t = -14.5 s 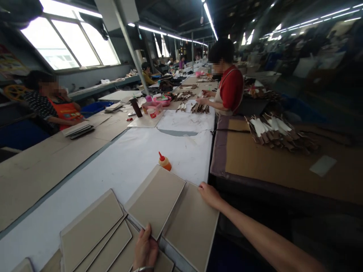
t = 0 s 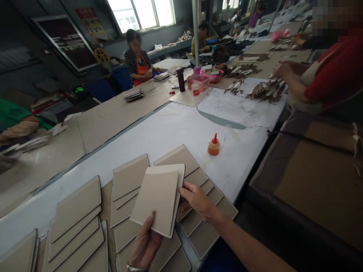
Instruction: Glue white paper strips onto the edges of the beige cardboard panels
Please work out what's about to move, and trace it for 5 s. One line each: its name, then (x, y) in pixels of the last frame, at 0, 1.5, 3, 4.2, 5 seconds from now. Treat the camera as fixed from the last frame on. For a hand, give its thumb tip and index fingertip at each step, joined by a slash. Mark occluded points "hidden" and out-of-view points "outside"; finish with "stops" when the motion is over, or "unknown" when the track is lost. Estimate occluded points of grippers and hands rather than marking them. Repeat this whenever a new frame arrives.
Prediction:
stack of beige cardboard panels: (159, 199) (168, 182) (181, 181) stops
glue bottle with red nozzle: (214, 147) (214, 147) (212, 145) (221, 178) (222, 174)
left hand: (155, 215)/(151, 203) (165, 192)/(162, 186) (198, 194)/(195, 195) stops
right hand: (176, 188)/(174, 193) (170, 185)/(169, 189) (209, 151)/(215, 143) (223, 174)/(217, 173) (222, 169)/(221, 171)

